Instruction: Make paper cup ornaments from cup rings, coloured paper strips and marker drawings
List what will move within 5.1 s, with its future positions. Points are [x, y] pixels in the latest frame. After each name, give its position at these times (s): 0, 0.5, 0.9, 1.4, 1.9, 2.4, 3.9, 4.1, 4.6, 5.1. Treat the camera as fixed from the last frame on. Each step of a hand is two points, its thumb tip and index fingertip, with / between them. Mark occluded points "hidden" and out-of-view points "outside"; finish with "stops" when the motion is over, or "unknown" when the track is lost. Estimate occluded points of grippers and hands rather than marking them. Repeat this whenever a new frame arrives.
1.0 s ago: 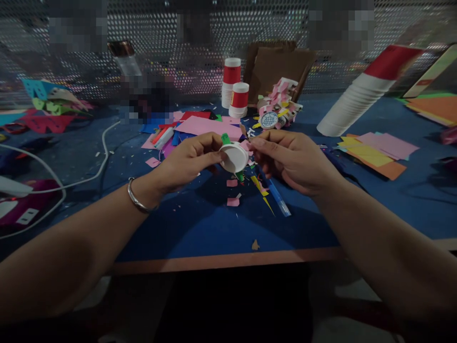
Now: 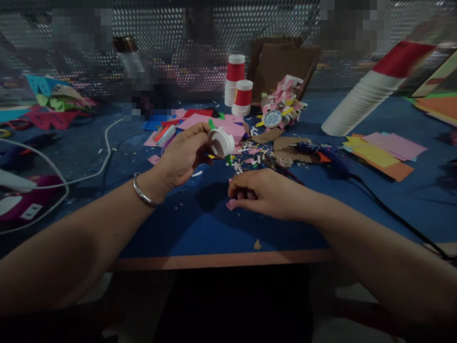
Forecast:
white paper cup ring with green strips: [221, 143] [221, 142] [223, 147] [229, 156] [230, 156] [231, 158] [230, 157] [230, 155] [222, 146] [222, 147]
small pink paper piece: [229, 132] [230, 133] [233, 139] [239, 147] [240, 147] hidden hidden hidden hidden hidden
small pink paper piece: [231, 204] [229, 207] [239, 166] [241, 164] [242, 163] [242, 159] [246, 160] [243, 159] [238, 151] [228, 164]
left hand: [214, 140]/[209, 138] [213, 141]/[209, 137] [215, 146]/[216, 139] [217, 157]/[221, 146] [220, 157]/[223, 150] [220, 157]/[223, 151] [224, 160]/[228, 156] [223, 157]/[224, 154] [213, 141]/[215, 139] [224, 136]/[225, 125]
right hand: [232, 206]/[234, 203] [230, 207]/[235, 207] [237, 169]/[246, 168] [239, 168]/[247, 165] [237, 169]/[246, 164] [232, 173]/[244, 168] [241, 154]/[243, 156] [238, 161]/[240, 153] [239, 158]/[241, 150] [246, 142]/[250, 145]

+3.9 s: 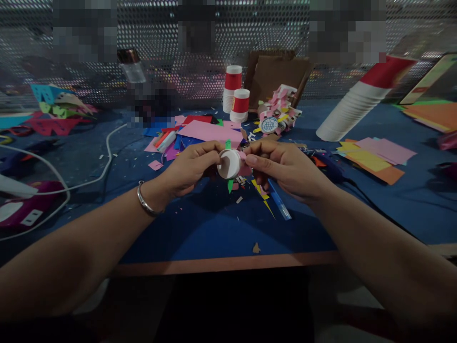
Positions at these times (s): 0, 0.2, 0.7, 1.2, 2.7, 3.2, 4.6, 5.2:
white paper cup ring with green strips: [229, 163] [229, 161] [221, 151] [221, 153] [236, 156] [226, 143] [232, 152] [244, 165]
small pink paper piece: [244, 166] [241, 164] [236, 157] [227, 170] [232, 183] [229, 162] hidden hidden
dark blue hot glue gun: [328, 165] [328, 165] [328, 165] [328, 165] [328, 165] [328, 165] [316, 157] [308, 136]
left hand: [223, 165]/[227, 161] [222, 162]/[223, 159] [213, 148]/[214, 146] [223, 143]/[224, 132] [237, 158]/[243, 157] [223, 145]/[224, 146] [233, 152]/[229, 150] [243, 168]/[243, 156]
right hand: [239, 160]/[241, 162] [236, 167]/[238, 158] [237, 164]/[240, 155] [244, 149]/[248, 151] [244, 146]/[250, 148] [246, 147]/[250, 144] [314, 163]/[326, 154] [309, 149]/[323, 138]

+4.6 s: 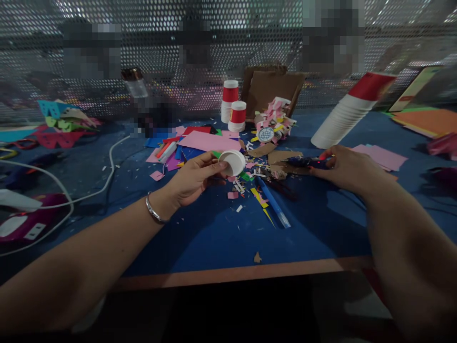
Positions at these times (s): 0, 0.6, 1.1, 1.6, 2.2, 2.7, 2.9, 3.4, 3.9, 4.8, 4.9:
white paper cup ring with green strips: [231, 163] [243, 175] [245, 177] [245, 179] [243, 180] [242, 181] [241, 180] [242, 180] [245, 174] [234, 165] [234, 164]
dark blue hot glue gun: [313, 164] [302, 146] [296, 146] [294, 145] [294, 146] [293, 147] [293, 147] [295, 147] [296, 143] [302, 142] [300, 140]
left hand: [232, 164]/[228, 161] [242, 178]/[241, 166] [243, 180]/[245, 167] [244, 182]/[245, 170] [244, 183]/[244, 171] [243, 183]/[242, 173] [243, 182]/[240, 171] [242, 182]/[237, 171] [238, 180]/[242, 167] [227, 169]/[227, 156] [227, 168]/[227, 158]
right hand: [311, 170]/[322, 161] [304, 158]/[316, 148] [300, 158]/[314, 158] [299, 159]/[313, 162] [300, 161]/[314, 166] [298, 162]/[311, 166] [298, 162]/[311, 165] [298, 161]/[312, 166] [299, 158]/[316, 163] [306, 155]/[321, 155] [304, 156]/[319, 156]

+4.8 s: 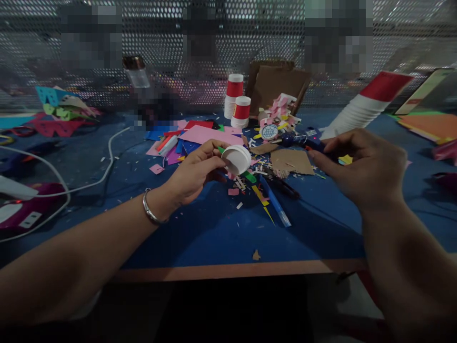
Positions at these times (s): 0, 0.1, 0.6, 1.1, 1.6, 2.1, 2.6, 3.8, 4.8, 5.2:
white paper cup ring with green strips: [236, 160] [236, 159] [238, 162] [238, 162] [237, 163] [237, 163] [241, 162] [219, 143] [216, 144] [218, 153]
small pink paper piece: [233, 191] [233, 191] [233, 191] [233, 191] [233, 191] [233, 191] [233, 191] [233, 191] [236, 183] [240, 172]
dark blue hot glue gun: [307, 140] [305, 138] [302, 141] [300, 140] [299, 141] [299, 142] [299, 141] [311, 162] [324, 171] [324, 171]
left hand: [229, 165]/[229, 151] [229, 163]/[229, 153] [234, 165]/[232, 157] [235, 166]/[233, 158] [234, 166]/[232, 157] [234, 166]/[230, 157] [238, 168]/[233, 156] [213, 143]/[208, 144] [209, 141]/[206, 144] [214, 147]/[213, 148]
right hand: [310, 154]/[326, 154] [309, 154]/[324, 155] [307, 155]/[321, 162] [306, 157]/[319, 163] [305, 158]/[319, 165] [307, 158]/[319, 165] [306, 156]/[317, 165] [287, 165]/[293, 167] [232, 180]/[242, 186] [236, 173]/[241, 171]

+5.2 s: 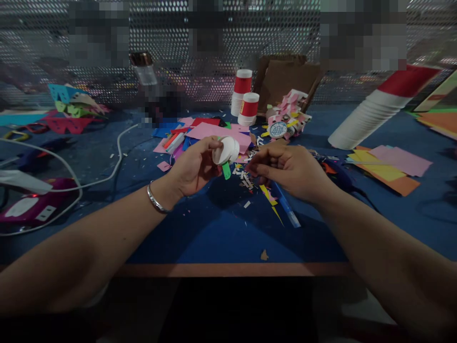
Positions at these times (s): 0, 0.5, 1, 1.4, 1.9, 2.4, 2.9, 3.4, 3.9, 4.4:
white paper cup ring with green strips: [226, 151] [230, 159] [233, 164] [234, 165] [233, 164] [230, 178] [233, 188] [236, 191] stops
small pink paper piece: [249, 171] [248, 171] [247, 173] [248, 173] [247, 172] [266, 176] [261, 191] [256, 190] [256, 185] [254, 185]
left hand: [223, 145]/[222, 145] [228, 152]/[225, 153] [232, 158]/[226, 157] [234, 159]/[228, 156] [234, 157]/[227, 155] [234, 169]/[240, 167] [241, 181]/[245, 178] [246, 183]/[246, 179] stops
right hand: [245, 171]/[250, 169] [241, 174]/[252, 174] [238, 177]/[251, 175] [239, 181]/[253, 176] [243, 179]/[254, 174] [256, 174]/[259, 169] [250, 195]/[255, 184] [249, 200]/[252, 180] [250, 190]/[249, 174] [248, 187]/[250, 175]

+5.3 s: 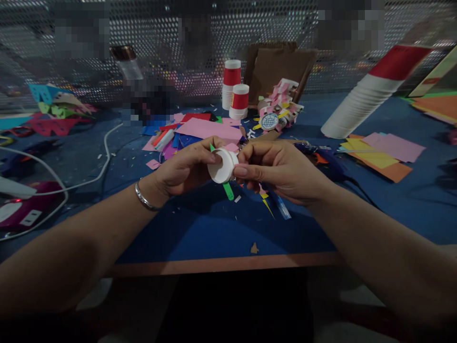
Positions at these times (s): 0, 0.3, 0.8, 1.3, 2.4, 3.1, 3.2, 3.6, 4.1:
white paper cup ring with green strips: [222, 166] [222, 168] [222, 171] [228, 181] [225, 161] [229, 165] [229, 164] [224, 158] [226, 167]
small pink paper piece: hidden hidden hidden [238, 170] [245, 156] [244, 152] [245, 151] hidden hidden
left hand: [223, 162]/[222, 151] [223, 163]/[221, 154] [223, 167]/[222, 154] [232, 180]/[228, 168] [235, 158]/[217, 152] [239, 169]/[226, 172] [239, 167]/[222, 171] [233, 162]/[219, 160] [226, 174]/[227, 173]
right hand: [230, 180]/[245, 173] [229, 182]/[245, 175] [230, 188]/[245, 179] [234, 168]/[243, 177] [233, 171]/[240, 161] [237, 171]/[244, 161] [237, 171]/[243, 160] [239, 150]/[245, 150] [232, 167]/[238, 159]

